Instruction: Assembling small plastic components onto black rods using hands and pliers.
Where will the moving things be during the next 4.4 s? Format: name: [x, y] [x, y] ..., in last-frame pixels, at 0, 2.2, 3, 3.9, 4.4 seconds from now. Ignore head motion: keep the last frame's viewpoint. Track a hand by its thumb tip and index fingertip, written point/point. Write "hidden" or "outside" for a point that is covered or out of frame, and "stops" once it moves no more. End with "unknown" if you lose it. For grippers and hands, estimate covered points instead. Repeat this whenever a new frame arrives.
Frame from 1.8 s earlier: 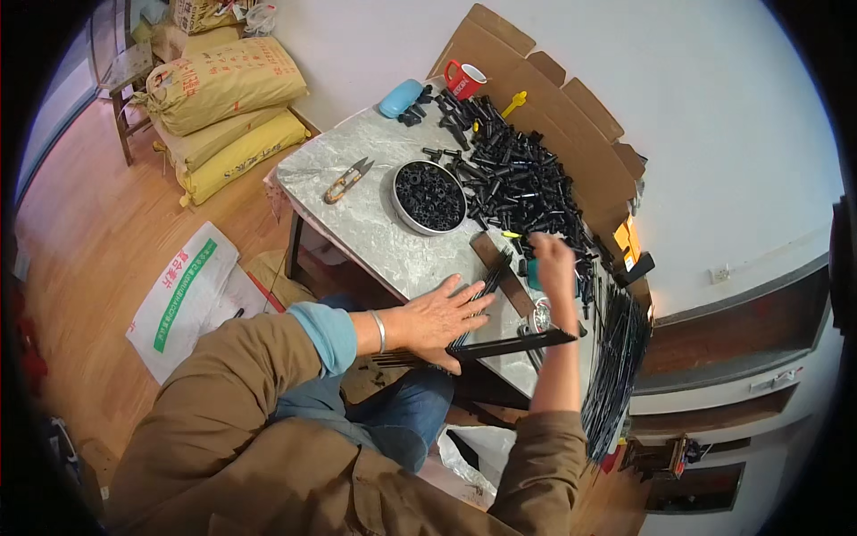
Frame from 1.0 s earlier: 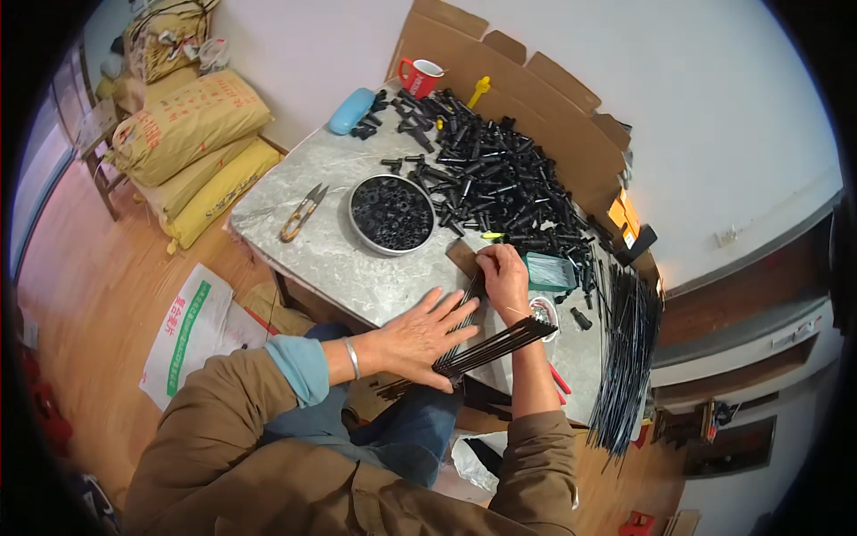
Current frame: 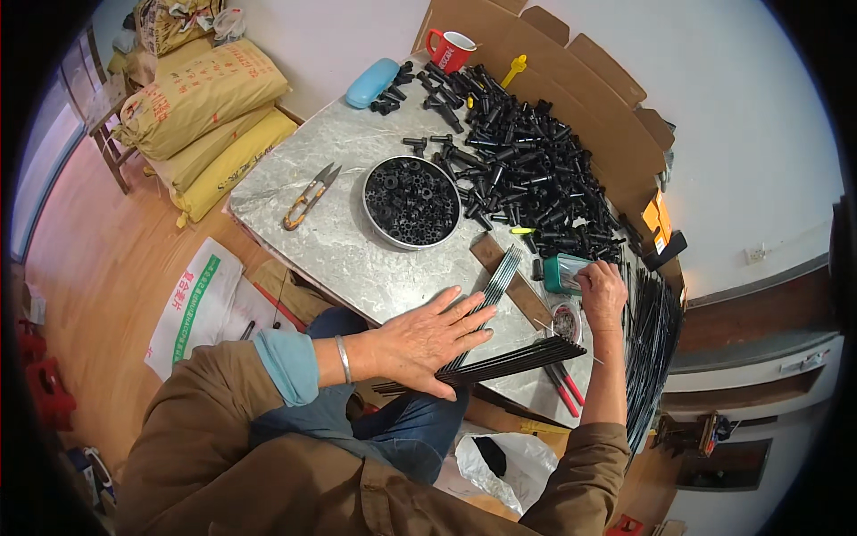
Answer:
bundle of black umbrella ribs: [469, 359] [451, 339] [456, 339] [464, 343] [467, 345]
right hand: [581, 277]/[587, 278] [531, 278]/[530, 273] [532, 268]/[530, 264] [526, 257]/[525, 255] [534, 264]/[534, 264]

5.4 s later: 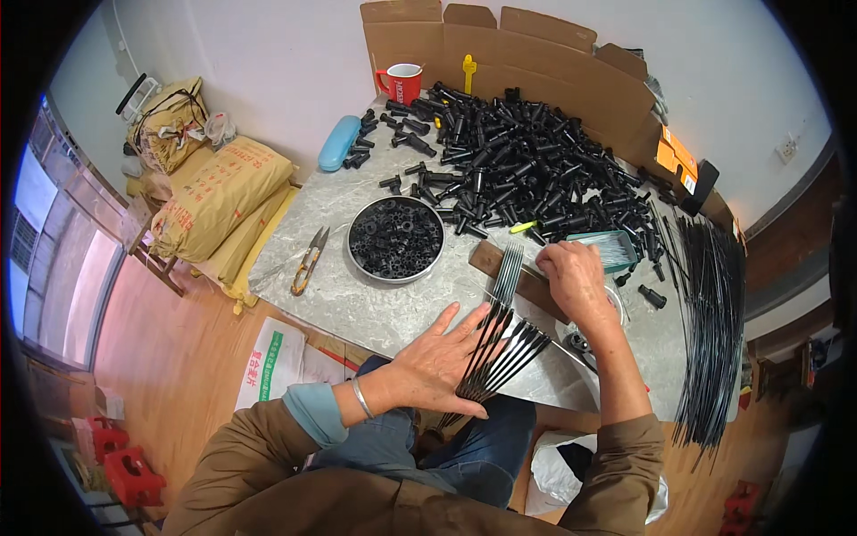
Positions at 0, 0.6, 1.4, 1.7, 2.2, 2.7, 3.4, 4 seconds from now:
thin silver wire: hidden hidden [554, 348] [552, 354] [548, 364] [550, 365] [533, 344] [538, 336]
right hand: [548, 263]/[548, 260] [548, 267]/[547, 267] [585, 247]/[588, 242] [590, 250]/[591, 245] [537, 262]/[535, 260] [549, 263]/[543, 260] [537, 258]/[535, 254] [547, 263]/[543, 259]

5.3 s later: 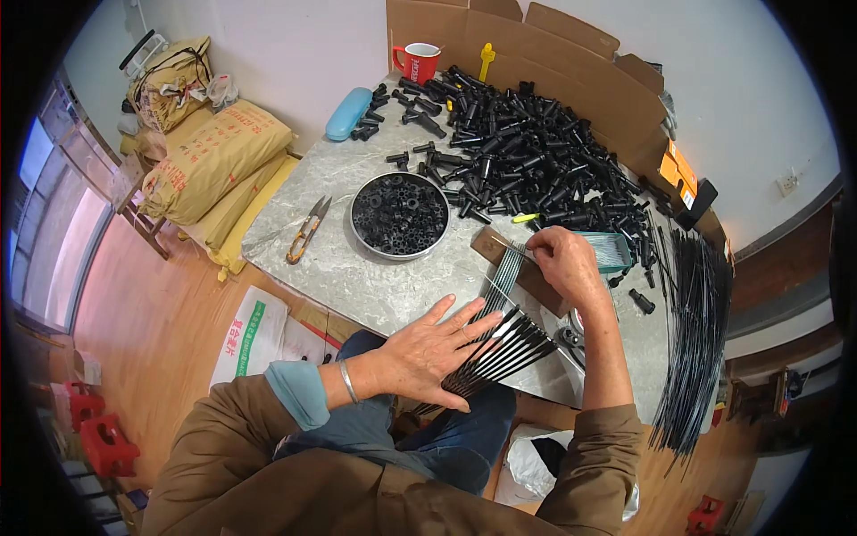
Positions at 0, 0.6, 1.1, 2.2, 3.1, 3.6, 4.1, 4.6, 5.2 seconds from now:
bundle of black umbrella ribs: hidden [495, 352] hidden [476, 333] [402, 477] [559, 347] [442, 376] [465, 465] [426, 486]
thin silver wire: hidden [538, 327] hidden hidden hidden hidden hidden [495, 436] [466, 425]
thin silver wire: [514, 249] [514, 249] [518, 251] [470, 252] hidden hidden hidden [491, 425] [488, 421]
right hand: [543, 251]/[537, 244] [535, 248]/[536, 240] [552, 245]/[548, 231] [500, 307]/[491, 275] [419, 480]/[417, 471] [417, 424]/[418, 405] [400, 459]/[393, 454] outside/[536, 455] [499, 437]/[497, 435]

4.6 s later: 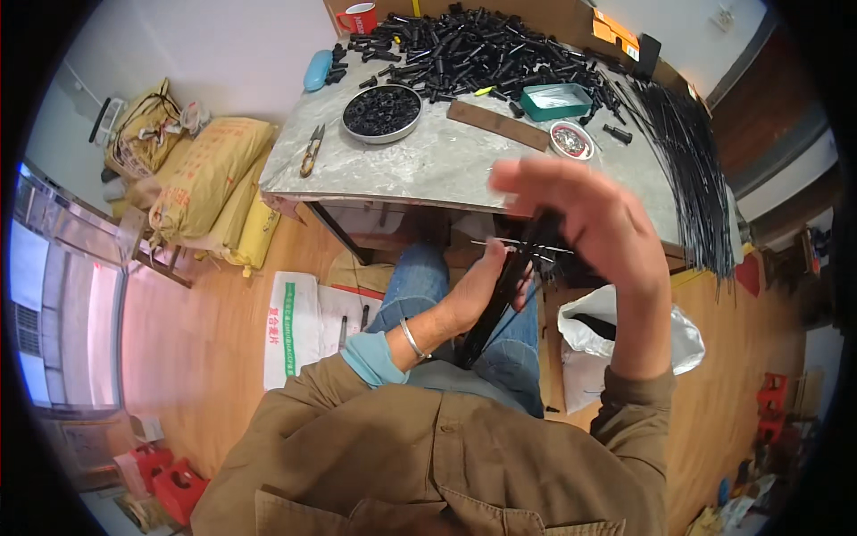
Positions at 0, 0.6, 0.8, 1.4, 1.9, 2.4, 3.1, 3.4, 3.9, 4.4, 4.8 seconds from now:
bundle of black umbrella ribs: [506, 288] [479, 338] [475, 334] [477, 323] [494, 299] [497, 293] [486, 295] [482, 304] [452, 322] stops
thin silver wire: [522, 247] [494, 253] [498, 250] [520, 256] [527, 247] [524, 243] [506, 244] [510, 237] [478, 247] stops
thin silver wire: [516, 243] [514, 246] [512, 241] [528, 248] [533, 245] [526, 243] [506, 243] [515, 234] [489, 239] stops
black plastic umbrella runner: hidden hidden hidden hidden hidden hidden [475, 77] [451, 221] [421, 215] [426, 210] [430, 211]
left hand: [510, 249]/[529, 276] [505, 267]/[510, 248] [507, 265]/[514, 248] [495, 274]/[507, 263] [514, 64]/[509, 65] [461, 30]/[460, 31] [469, 92]/[470, 79] [463, 233]/[461, 226] [441, 216]/[451, 217] [453, 216]/[456, 212] [460, 219]/[461, 214]
right hand: [637, 218]/[533, 164] [529, 255]/[528, 259] [533, 248]/[527, 256] [484, 281]/[474, 269] [502, 260]/[489, 255] [505, 256]/[490, 251] [493, 256]/[480, 255] [496, 252]/[482, 252] [457, 262]/[446, 259] [463, 260]/[449, 259] [465, 258]/[453, 261]

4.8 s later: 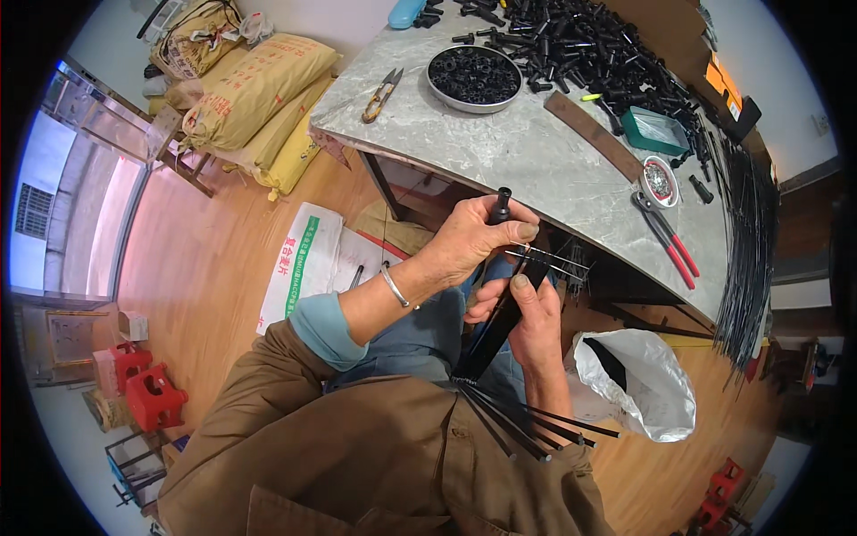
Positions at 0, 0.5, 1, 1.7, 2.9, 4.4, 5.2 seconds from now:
thin silver wire: [554, 257] [552, 254] [552, 255] [550, 257] [533, 249] [538, 245] [543, 252]
black plastic umbrella runner: [499, 209] [498, 200] [504, 205] [493, 201] [476, 236] [533, 204] [538, 214]
left hand: [531, 230]/[531, 223] [531, 222]/[530, 216] [535, 230]/[534, 225] [525, 223]/[525, 219] [511, 255]/[514, 242] [543, 189]/[551, 211] [546, 216]/[562, 201]

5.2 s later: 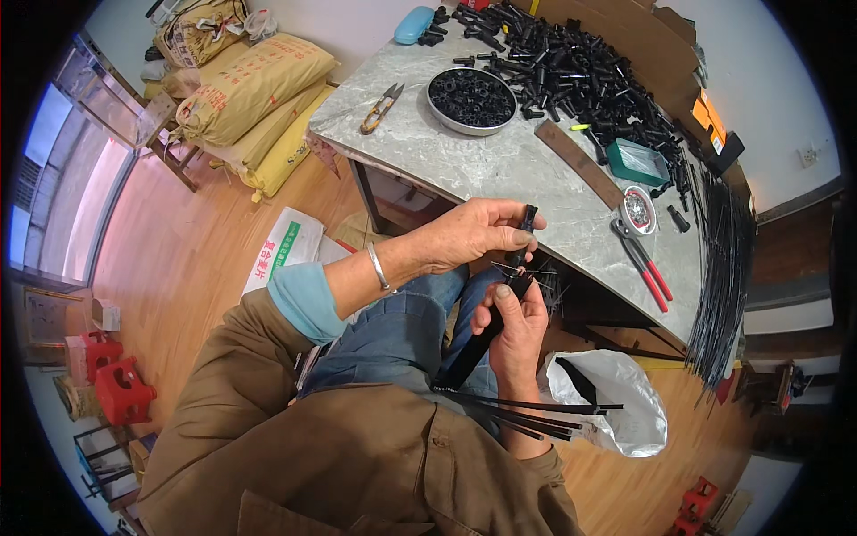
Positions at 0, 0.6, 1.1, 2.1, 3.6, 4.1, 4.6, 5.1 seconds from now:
bundle of black umbrella ribs: [478, 344] [477, 345] [478, 348] [477, 353] [480, 351] [484, 351] [499, 357] [482, 315]
thin silver wire: [521, 275] [520, 271] [522, 275] [517, 280] [517, 283] [524, 283] [542, 280] [537, 272]
thin silver wire: [525, 271] [524, 267] [525, 271] [519, 274] [521, 277] [529, 278] [545, 274] [542, 267]
black plastic umbrella runner: [522, 234] [526, 230] [525, 238] [516, 248] [520, 255] [530, 255] [550, 255] [539, 234]
left hand: [530, 236]/[545, 224] [530, 233]/[542, 222] [529, 241]/[545, 233] [515, 233]/[533, 236] [510, 293]/[520, 269] [515, 291]/[531, 266] [509, 425]/[552, 367] [531, 262]/[528, 244]
right hand: [502, 285]/[501, 283] [506, 284]/[502, 281] [506, 285]/[503, 284] [499, 292]/[498, 286] [494, 307]/[491, 301] [508, 299]/[498, 278] [524, 286]/[522, 280] [516, 269]/[536, 249]

